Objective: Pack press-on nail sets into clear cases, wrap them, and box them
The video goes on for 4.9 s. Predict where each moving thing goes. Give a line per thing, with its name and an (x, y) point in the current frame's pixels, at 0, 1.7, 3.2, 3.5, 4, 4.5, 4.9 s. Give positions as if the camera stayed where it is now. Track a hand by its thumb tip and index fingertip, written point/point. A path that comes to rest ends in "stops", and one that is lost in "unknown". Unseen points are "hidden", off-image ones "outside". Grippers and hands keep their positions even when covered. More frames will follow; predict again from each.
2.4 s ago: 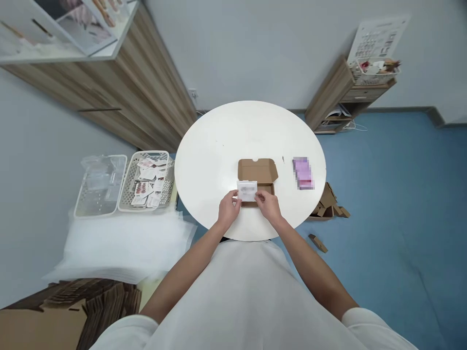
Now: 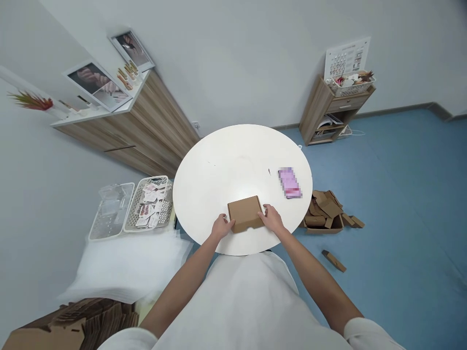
brown cardboard mailer box: (245, 214) (244, 204) (255, 227) (268, 239) (302, 245) (308, 257) (313, 267)
left hand: (234, 219)/(226, 215) (226, 210)/(225, 202) (231, 222)/(232, 217) (244, 227)/(242, 222) (311, 235)/(302, 226) (347, 242)/(339, 233) (299, 226)/(292, 220)
right hand: (260, 212)/(263, 206) (256, 201)/(255, 199) (257, 220)/(259, 213) (270, 232)/(274, 227) (341, 249)/(345, 242) (378, 251)/(375, 245) (344, 225)/(340, 217)

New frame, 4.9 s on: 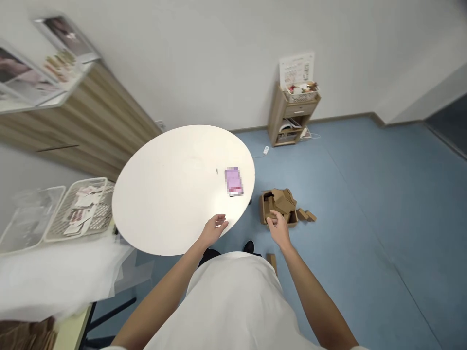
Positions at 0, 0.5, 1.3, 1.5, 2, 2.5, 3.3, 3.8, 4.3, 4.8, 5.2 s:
card of pink press-on nails: hidden hidden hidden hidden hidden (75, 221) (64, 218) (101, 220) (142, 228) (143, 228) (134, 220)
left hand: (228, 222)/(226, 217) (171, 235)/(173, 229) (92, 274)/(97, 263) (73, 268)/(79, 259) (64, 235)/(62, 231) unknown
right hand: (269, 218)/(270, 211) (194, 224)/(194, 221) (124, 240)/(128, 235) (109, 232)/(112, 228) (81, 223)/(81, 221) (79, 220)/(80, 220) (68, 216)/(68, 210) (97, 221)/(112, 213) (144, 220)/(151, 217) (144, 222)/(150, 216) (140, 219)/(148, 212)

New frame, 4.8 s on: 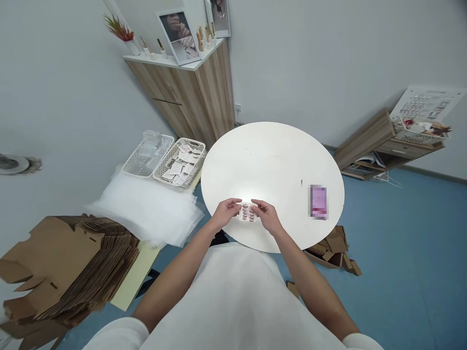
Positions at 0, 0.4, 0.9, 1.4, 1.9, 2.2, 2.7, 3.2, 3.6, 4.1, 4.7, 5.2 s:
card of pink press-on nails: (247, 212) (239, 200) (229, 196) (215, 192) (213, 191) (213, 186) (213, 178) stops
left hand: (243, 206)/(243, 203) (233, 200)/(233, 202) (223, 203)/(225, 187) (210, 198)/(212, 185) (209, 195)/(209, 186) (209, 192)/(210, 182) (210, 184)/(210, 175) (209, 187)/(207, 177) (204, 207)/(204, 201) (170, 219)/(171, 212) (139, 188)/(140, 185) (138, 158)/(135, 152)
right hand: (253, 207)/(252, 202) (247, 202)/(248, 197) (235, 195)/(238, 191) (214, 196)/(221, 187) (212, 198)/(221, 189) (210, 193)/(219, 185) (212, 185)/(221, 177) (213, 187)/(222, 179) (220, 205)/(223, 200) (185, 215)/(187, 211) (155, 182)/(158, 179) (149, 153)/(155, 148)

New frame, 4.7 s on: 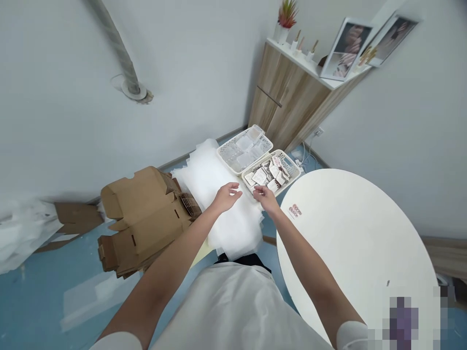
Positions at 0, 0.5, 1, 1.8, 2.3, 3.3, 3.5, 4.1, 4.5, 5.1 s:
clear hinged plastic case: hidden (244, 145) (245, 148) (263, 217) (309, 268) (374, 322) (374, 324) (374, 327) (379, 331) (391, 329)
left hand: (242, 194)/(240, 187) (237, 150)/(236, 142) (239, 151)/(239, 141) (250, 212)/(254, 209) (303, 270)/(298, 261) outside/(375, 306) (372, 348)/(379, 311) (371, 346)/(372, 308) (374, 349)/(375, 310) (385, 345)/(377, 300)
right hand: (254, 194)/(254, 189) (250, 152)/(254, 148) (249, 152)/(254, 148) (274, 228)/(275, 220) (331, 284)/(328, 272) (398, 336)/(386, 323) (393, 339)/(384, 319) outside/(383, 334) outside/(388, 339) outside/(404, 339)

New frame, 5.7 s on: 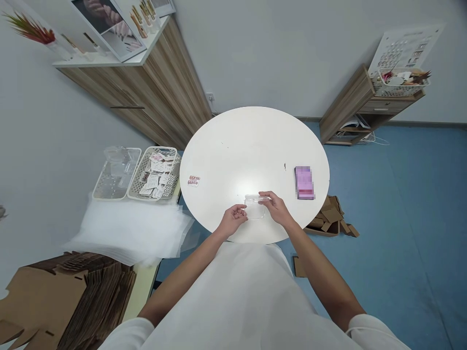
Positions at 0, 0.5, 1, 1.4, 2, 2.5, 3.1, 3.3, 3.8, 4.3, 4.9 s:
card of pink press-on nails: (193, 181) (193, 181) (193, 181) (193, 181) (193, 181) (196, 182) (197, 186) (207, 192) (248, 205) (248, 202) (246, 205)
clear hinged plastic case: (255, 207) (249, 201) (250, 204) (248, 197) (248, 194) (248, 194) (248, 194) (248, 194) (248, 194) (248, 194) (246, 198)
left hand: (248, 218)/(247, 208) (243, 219)/(242, 210) (243, 218)/(243, 210) (242, 215)/(244, 206) (199, 203)/(199, 193) (191, 189)/(193, 175) (194, 194)/(193, 180) (204, 200)/(205, 185) (243, 211)/(244, 197) (243, 211)/(244, 196) (240, 209)/(238, 203)
right hand: (263, 200)/(259, 196) (260, 198)/(259, 191) (255, 217)/(257, 208) (252, 212)/(257, 202) (221, 203)/(224, 194) (200, 188)/(204, 175) (201, 194)/(202, 178) (214, 200)/(215, 184) (253, 213)/(253, 197) (254, 212)/(253, 197) (249, 211)/(252, 198)

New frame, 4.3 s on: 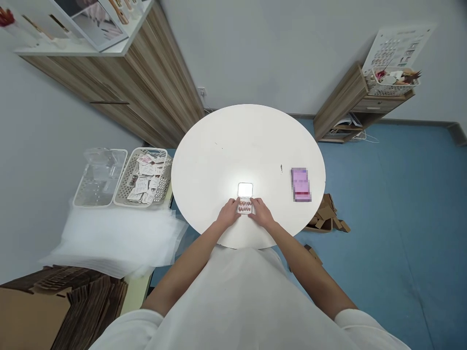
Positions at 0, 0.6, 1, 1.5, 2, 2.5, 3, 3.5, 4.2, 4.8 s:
card of pink press-on nails: (244, 206) (242, 210) (234, 215) (224, 223) (226, 221) (233, 216) (235, 214) (203, 208) (178, 181) hidden
clear hinged plastic case: (245, 196) (243, 202) (235, 208) (225, 218) (227, 219) (233, 214) (235, 214) (203, 207) (179, 180) (179, 175)
left hand: (239, 216)/(240, 200) (236, 213)/(234, 207) (226, 219)/(226, 211) (215, 226)/(219, 215) (217, 225)/(220, 216) (221, 220)/(225, 213) (229, 222)/(228, 218) (198, 214)/(198, 208) (172, 185)/(176, 182) (172, 182)/(175, 178)
right hand: (250, 216)/(249, 200) (246, 216)/(249, 202) (247, 211)/(244, 206) (236, 216)/(235, 209) (239, 227)/(241, 216) (241, 222)/(245, 212) (240, 219)/(245, 208) (207, 215)/(213, 202) (181, 188)/(190, 179) (181, 185)/(190, 175)

